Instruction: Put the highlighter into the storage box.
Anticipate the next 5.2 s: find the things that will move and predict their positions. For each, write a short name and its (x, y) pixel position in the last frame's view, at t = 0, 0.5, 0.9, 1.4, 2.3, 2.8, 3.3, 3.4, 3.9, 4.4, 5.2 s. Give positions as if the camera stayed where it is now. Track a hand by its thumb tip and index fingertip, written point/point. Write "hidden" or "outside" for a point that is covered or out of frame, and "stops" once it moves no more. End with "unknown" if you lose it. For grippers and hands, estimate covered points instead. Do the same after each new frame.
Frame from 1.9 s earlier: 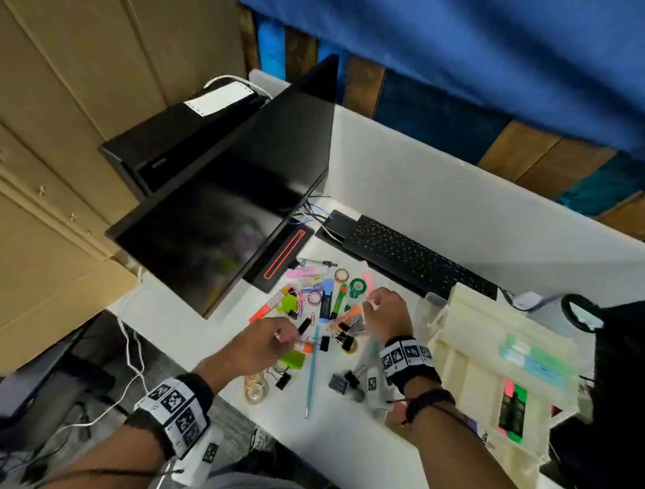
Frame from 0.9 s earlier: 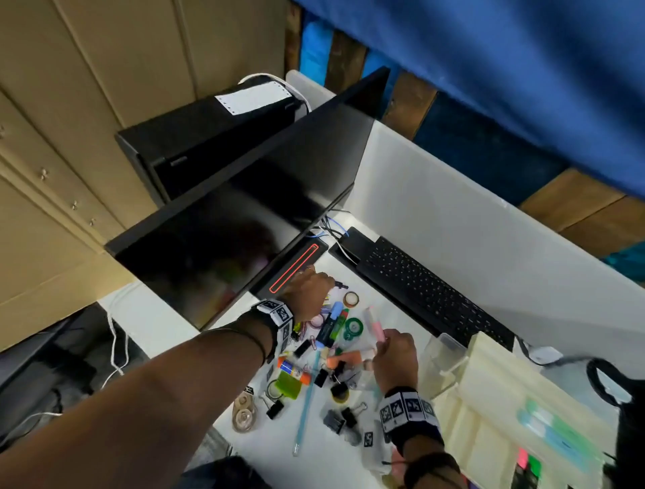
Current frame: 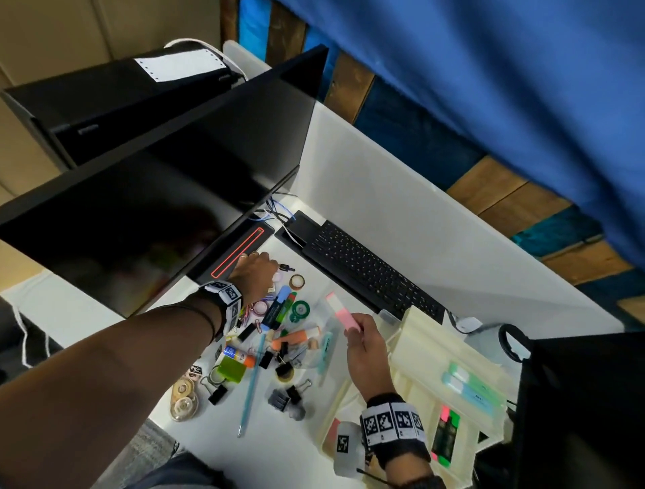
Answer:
pastel pink highlighter: (344, 315) (376, 330) (473, 367) (487, 408) (479, 412) stops
pastel purple highlighter: (277, 276) (316, 261) (424, 299) (437, 352) (427, 350) (423, 346) stops
metal drawing compass: (285, 267) (285, 267) (285, 267) (285, 267) (285, 267) (285, 267) (285, 267) (285, 267) (262, 260) (298, 264) (412, 345)
white marker with orange-red cap: (214, 310) (214, 310) (214, 310) (214, 310) (214, 310) (214, 310) (214, 310) (214, 310) (214, 310) (217, 303) (270, 337)
left hand: (264, 278)/(272, 269) (317, 268)/(318, 263) (426, 304)/(434, 300) (440, 359)/(448, 350) (406, 347)/(426, 349) (365, 322)/(371, 317) (225, 326)/(233, 322) (213, 332)/(223, 327) (200, 335)/(210, 329) (202, 313)/(205, 303) (256, 345)/(264, 332)
right hand: (355, 328)/(348, 323) (377, 329)/(377, 337) (470, 374)/(469, 354) (489, 411)/(482, 399) (447, 386)/(454, 378) (428, 358)/(429, 355) (294, 286)/(291, 285) (286, 279)/(283, 275) (272, 265)/(276, 262) (305, 273)/(302, 274) (408, 346)/(404, 338)

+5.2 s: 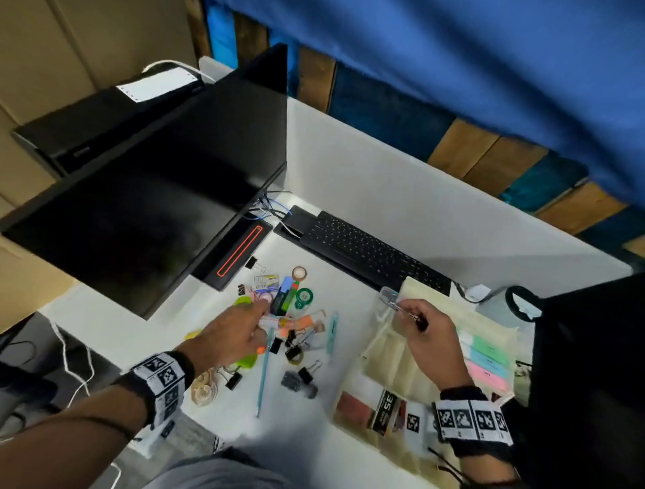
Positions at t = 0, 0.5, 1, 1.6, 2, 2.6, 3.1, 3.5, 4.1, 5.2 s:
metal drawing compass: (405, 312) (391, 328) (421, 344) (449, 345) (510, 376) (515, 371) (475, 328) (470, 325) (467, 323) (482, 330)
white marker with orange-red cap: (272, 322) (275, 389) (271, 392) (343, 333) (490, 301) (480, 300) (446, 308) (447, 308) (444, 309) (430, 302)
long light blue pen: (264, 373) (263, 392) (302, 370) (359, 339) (491, 310) (486, 326) hidden hidden hidden hidden
left hand: (259, 330)/(266, 317) (244, 370)/(259, 376) (245, 364)/(253, 365) (335, 334)/(341, 326) (463, 305)/(459, 294) (472, 303)/(464, 290) (434, 297)/(436, 295) (433, 297)/(438, 297) (424, 292)/(433, 296) (329, 302)/(341, 299)
right hand: (401, 314)/(397, 306) (390, 331)/(386, 324) (419, 348)/(416, 341) (449, 350)/(448, 342) (510, 378)/(509, 369) (526, 380)/(520, 371) (500, 337)/(488, 332) (487, 338)/(481, 335) (477, 345)/(476, 329) (385, 344)/(381, 337)

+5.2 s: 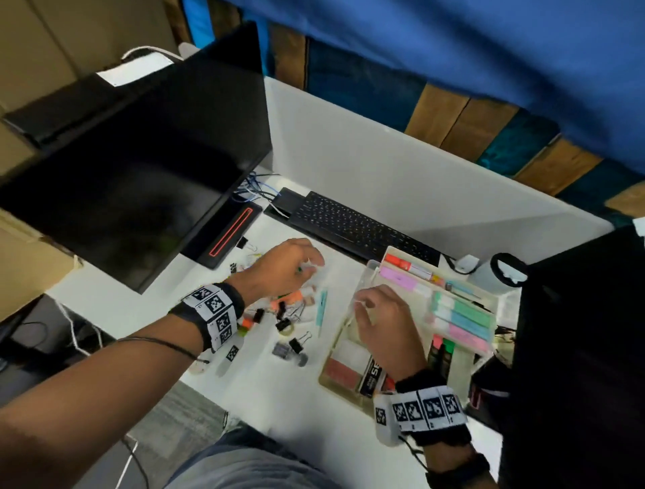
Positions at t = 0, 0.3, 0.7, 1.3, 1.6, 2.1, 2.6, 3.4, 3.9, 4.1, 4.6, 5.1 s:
short teal pen: (321, 309) (321, 309) (321, 309) (321, 309) (316, 299) (314, 299) (318, 292) (456, 279) (460, 284) (462, 285) (465, 286) (472, 284)
pastel orange highlighter: (291, 298) (291, 298) (291, 298) (291, 298) (291, 298) (294, 289) (320, 282) (372, 267) (402, 308) stops
left hand: (310, 270)/(321, 268) (233, 306)/(237, 310) (222, 325)/(234, 320) (278, 332)/(277, 306) (281, 336)/(289, 309) (293, 320)/(288, 304) (297, 299)/(292, 289) (367, 273)/(373, 267) (399, 307)/(403, 308) (403, 308)/(405, 309) (398, 297)/(401, 299) (402, 292)/(403, 291)
right hand: (360, 305)/(356, 299) (284, 315)/(296, 305) (281, 310)/(298, 304) (308, 319)/(320, 310) (313, 317)/(321, 313) (310, 312)/(318, 304) (327, 306)/(323, 297) (471, 288)/(465, 281) (471, 289)/(464, 281) (471, 291)/(467, 283) (478, 292)/(476, 285) (493, 297)/(487, 289)

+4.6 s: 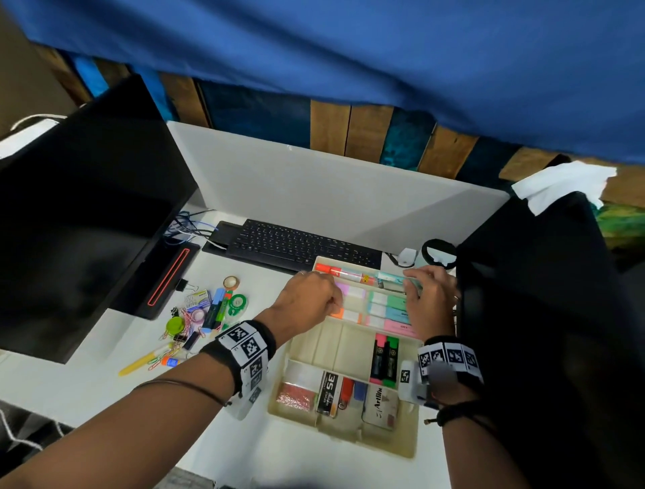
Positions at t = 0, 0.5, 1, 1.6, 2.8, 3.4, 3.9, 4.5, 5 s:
short teal pen: (397, 279) (404, 276) (386, 284) (385, 285) (392, 285) stops
pastel orange highlighter: (343, 315) (343, 313) (344, 306) (348, 302) (340, 299) stops
black highlighter with blue cap: (213, 310) (213, 310) (213, 310) (213, 310) (214, 300) (214, 307) (212, 308) (236, 311) (262, 324)
left hand: (332, 305)/(336, 307) (335, 299)/(336, 298) (339, 301)/(337, 302) (334, 300)/(342, 299) (137, 383)/(145, 365) (159, 367)/(170, 351) (162, 363)/(173, 353) (217, 320)/(210, 313) (227, 310)/(213, 314)
right hand: (409, 282)/(407, 276) (424, 284)/(418, 278) (404, 287)/(398, 283) (402, 292)/(397, 291) (192, 312)/(213, 306) (205, 312)/(215, 315) (191, 333)/(208, 320) (224, 332)/(233, 344) (254, 349)/(258, 351)

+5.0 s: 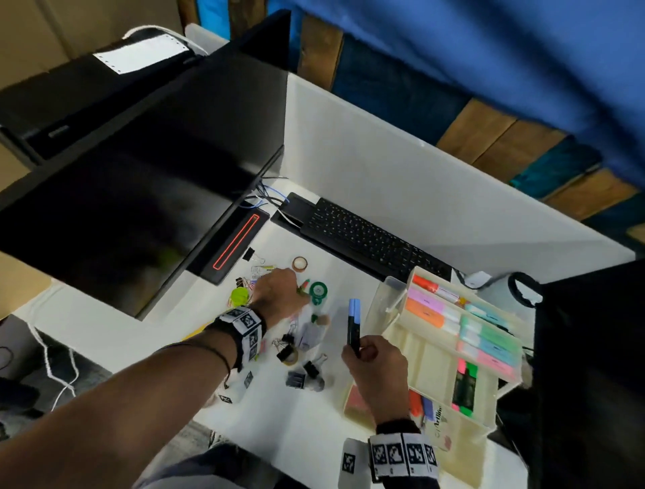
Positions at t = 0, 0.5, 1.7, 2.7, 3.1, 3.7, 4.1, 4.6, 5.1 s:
black highlighter with blue cap: (354, 325) (508, 407) (487, 396) stops
green marker with orange tip: (303, 286) (439, 268) (459, 293) (449, 287) stops
lime green rectangular case: (247, 356) (247, 356) (247, 356) (247, 356) (250, 354) (269, 341) (283, 333) (287, 315) (288, 288)
blue glue stick with orange cap: (249, 342) (249, 342) (249, 342) (249, 342) (249, 342) (249, 342) (249, 342) (278, 352) (260, 326)
left hand: (308, 297)/(292, 298) (432, 272)/(435, 269) (450, 285)/(459, 291) (216, 362)/(220, 357) (215, 359)/(221, 348) (214, 362)/(216, 353) (234, 346)/(247, 328) (263, 349)/(269, 346) (248, 330)/(262, 316)
right hand: (347, 351)/(353, 355) (506, 426)/(520, 425) (488, 415)/(493, 416) (287, 338)/(288, 335) (253, 372)/(248, 354) (272, 350)/(278, 353) (291, 339)/(288, 342) (286, 346)/(284, 345) (300, 313)/(293, 287)

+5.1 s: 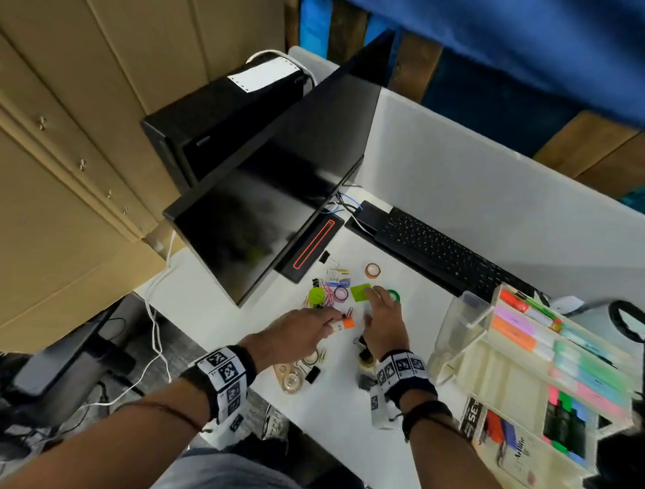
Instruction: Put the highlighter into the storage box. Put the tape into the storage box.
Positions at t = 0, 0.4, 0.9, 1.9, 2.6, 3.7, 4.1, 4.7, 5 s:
lime green rectangular case: (361, 292) (353, 294) (355, 293) (414, 370) (442, 382) stops
blue glue stick with orange cap: (341, 325) (318, 332) (317, 319) (425, 370) (496, 416) (516, 480) hidden hidden hidden
left hand: (329, 328)/(341, 316) (309, 335)/(318, 325) (307, 321)/(313, 322) (413, 381)/(404, 370) (428, 390)/(435, 396) (445, 426)/(442, 430) (372, 392)/(385, 394) (313, 367)/(322, 372) (327, 347)/(336, 345)
right hand: (372, 318)/(366, 292) (358, 309)/(358, 298) (367, 308)/(364, 297) (419, 388)/(415, 393) (453, 404)/(460, 404) (496, 447)/(492, 444) (424, 390)/(418, 390) (373, 333)/(382, 337) (380, 337)/(389, 345)

